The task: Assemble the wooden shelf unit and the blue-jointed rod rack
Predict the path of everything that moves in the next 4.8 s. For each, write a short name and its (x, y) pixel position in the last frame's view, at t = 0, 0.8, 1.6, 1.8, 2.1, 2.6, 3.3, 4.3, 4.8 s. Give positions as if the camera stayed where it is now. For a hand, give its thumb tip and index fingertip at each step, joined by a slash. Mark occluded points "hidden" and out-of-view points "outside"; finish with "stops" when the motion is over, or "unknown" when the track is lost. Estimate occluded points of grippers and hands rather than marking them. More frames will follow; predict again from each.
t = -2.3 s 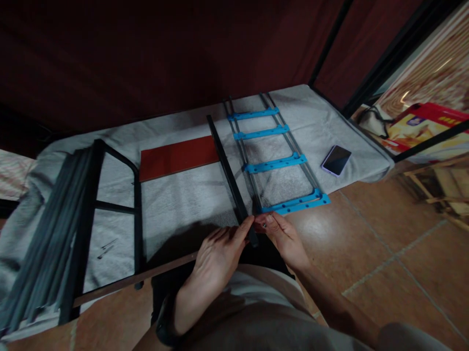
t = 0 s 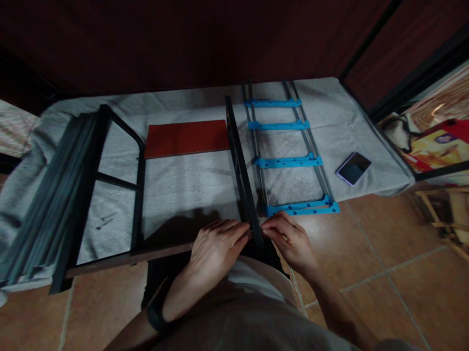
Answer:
brown wooden shelf board: (160, 253) (161, 253) (161, 253) (161, 254) (159, 254) (159, 253) (157, 255) (167, 254) (174, 252)
right hand: (265, 230)/(260, 230) (266, 229)/(258, 231) (261, 227)/(258, 229) (261, 226)/(258, 230) (265, 232)/(258, 230) (262, 228)/(264, 240) (259, 231)/(257, 233) (261, 233)/(255, 237) (264, 222)/(262, 241)

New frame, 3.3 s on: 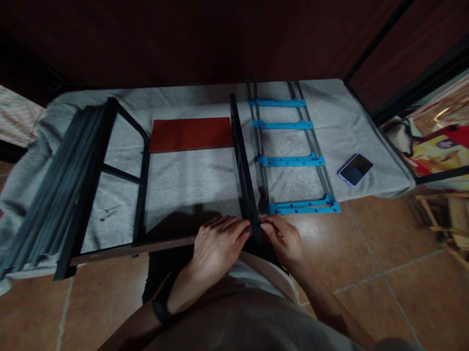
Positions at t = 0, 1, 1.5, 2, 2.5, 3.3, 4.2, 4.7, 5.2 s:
brown wooden shelf board: (163, 245) (173, 244) (180, 242) (173, 244) (167, 244) (164, 245) stops
right hand: (262, 226)/(259, 228) (264, 228)/(258, 232) (267, 217)/(264, 236) (262, 220)/(267, 235) (260, 225)/(259, 231) (264, 228)/(260, 225) (262, 226)/(261, 232) stops

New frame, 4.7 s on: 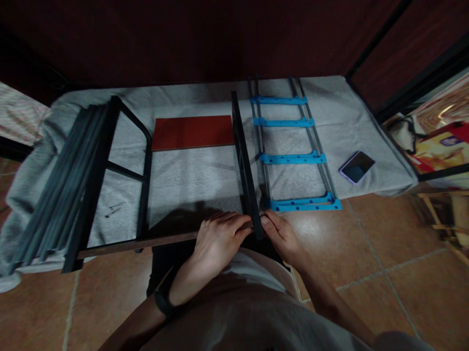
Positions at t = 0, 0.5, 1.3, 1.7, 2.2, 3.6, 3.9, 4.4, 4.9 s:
brown wooden shelf board: (166, 240) (167, 240) (167, 239) (174, 236) (181, 236) (175, 245) (171, 247) (164, 246) (164, 243)
left hand: (248, 228)/(251, 222) (247, 226)/(251, 223) (246, 227)/(251, 222) (247, 226)/(250, 223) (249, 225)/(250, 222) (245, 225)/(244, 226) (246, 224)/(246, 224) (246, 225)/(243, 229) (248, 225)/(245, 231)
right hand: (263, 221)/(263, 230) (263, 222)/(262, 228) (262, 224)/(261, 229) (264, 216)/(259, 221) (257, 221)/(256, 225) stops

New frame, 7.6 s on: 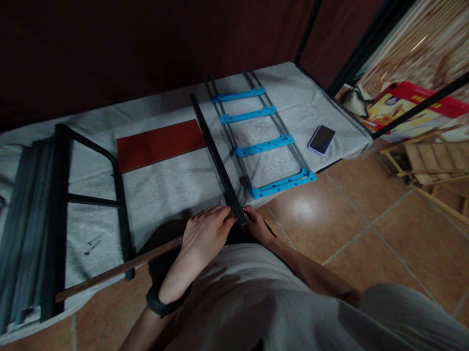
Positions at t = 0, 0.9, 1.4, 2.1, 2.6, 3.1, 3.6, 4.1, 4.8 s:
brown wooden shelf board: (149, 255) (149, 257) (150, 257) (150, 256) (148, 257) (149, 257) (146, 257) (145, 257) (138, 260)
left hand: (231, 217)/(231, 222) (231, 217)/(231, 221) (231, 217)/(230, 221) (231, 217)/(230, 222) (231, 217)/(230, 222) (231, 217)/(229, 221) (231, 218)/(231, 219) (230, 220)/(231, 222) (203, 231)/(206, 215)

